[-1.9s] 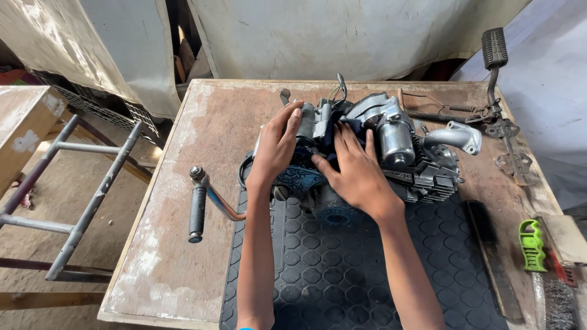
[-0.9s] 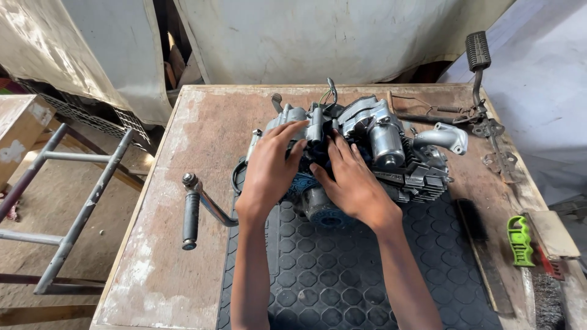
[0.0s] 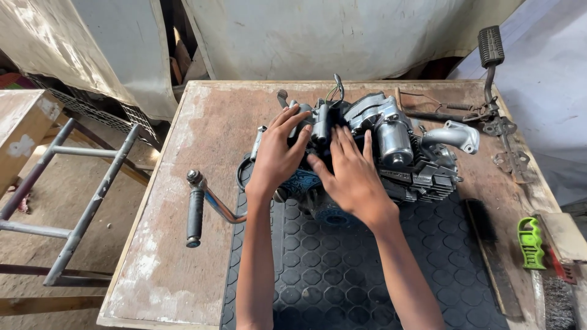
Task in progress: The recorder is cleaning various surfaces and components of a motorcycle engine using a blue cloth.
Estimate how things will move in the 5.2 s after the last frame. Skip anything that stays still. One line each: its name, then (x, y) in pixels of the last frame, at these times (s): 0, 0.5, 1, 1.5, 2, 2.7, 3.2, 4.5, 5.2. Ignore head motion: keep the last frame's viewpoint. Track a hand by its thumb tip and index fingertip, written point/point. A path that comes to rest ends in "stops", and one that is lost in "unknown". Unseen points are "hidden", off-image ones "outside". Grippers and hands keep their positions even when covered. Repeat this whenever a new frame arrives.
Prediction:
dark blue cloth: (338, 123) (339, 126) (338, 113) (339, 117) (340, 120) (340, 117) (341, 124) (350, 142) (350, 155)
right hand: (309, 151)/(332, 134) (318, 169)/(337, 147) (310, 145)/(331, 128) (311, 146)/(330, 131) (316, 148)/(332, 137) (312, 146)/(332, 132) (311, 155)/(333, 136) (313, 168)/(335, 145) (318, 194)/(350, 163)

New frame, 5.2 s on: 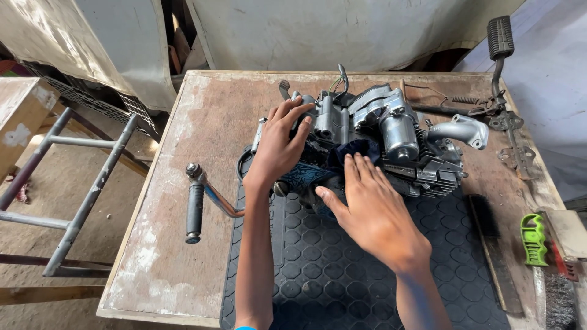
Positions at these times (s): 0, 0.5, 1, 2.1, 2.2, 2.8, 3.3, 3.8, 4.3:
dark blue cloth: (354, 149) (361, 139) (361, 139) (364, 139) (363, 134) (361, 137) (362, 146) (362, 145) (358, 141)
right hand: (321, 190)/(354, 159) (323, 168)/(360, 142) (322, 167)/(357, 148) (325, 149)/(359, 150) (334, 143)/(367, 142) (332, 151)/(364, 145) (316, 163)/(357, 156) (314, 165)/(356, 153) (320, 153)/(354, 145)

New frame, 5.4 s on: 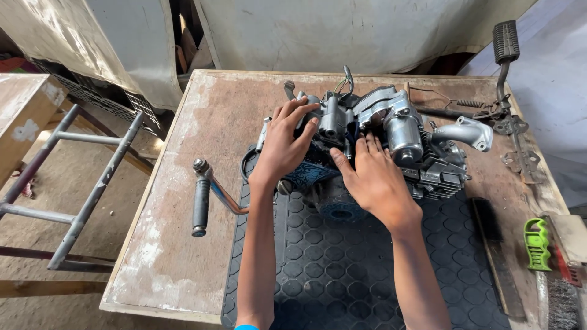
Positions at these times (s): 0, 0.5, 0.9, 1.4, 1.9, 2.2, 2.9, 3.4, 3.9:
dark blue cloth: (361, 136) (357, 141) (347, 138) (344, 133) (346, 130) (346, 119) (349, 134) (349, 131) (348, 128)
right hand: (334, 147)/(363, 141) (328, 166)/(352, 141) (317, 166)/(337, 144) (324, 155)/(347, 130) (325, 151)/(342, 139) (321, 150)/(344, 124) (314, 166)/(343, 139) (313, 164)/(341, 138) (313, 155)/(341, 133)

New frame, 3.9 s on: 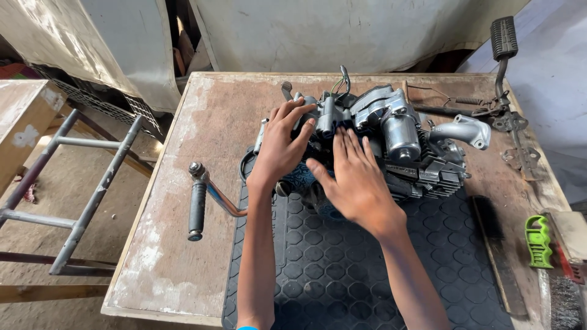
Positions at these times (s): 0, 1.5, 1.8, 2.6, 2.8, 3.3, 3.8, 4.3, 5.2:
dark blue cloth: (344, 127) (341, 115) (343, 133) (343, 132) (342, 122) stops
right hand: (309, 155)/(338, 133) (314, 144)/(338, 118) (308, 162)/(338, 140) (314, 162)/(339, 138) (314, 144)/(339, 127) (312, 145)/(340, 125) (314, 146)/(338, 122) (316, 151)/(340, 126) (314, 144)/(339, 125)

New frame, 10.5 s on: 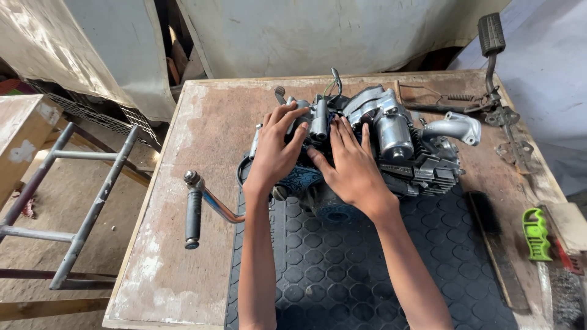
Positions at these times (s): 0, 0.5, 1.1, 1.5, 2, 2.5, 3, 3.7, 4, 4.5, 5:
right hand: (307, 148)/(332, 125) (308, 145)/(331, 125) (308, 145)/(332, 124) (307, 145)/(331, 123) (316, 150)/(330, 128) (312, 147)/(332, 125) (309, 146)/(329, 117) (304, 172)/(329, 137) (303, 151)/(328, 125) (304, 158)/(322, 123) (308, 163)/(325, 125)

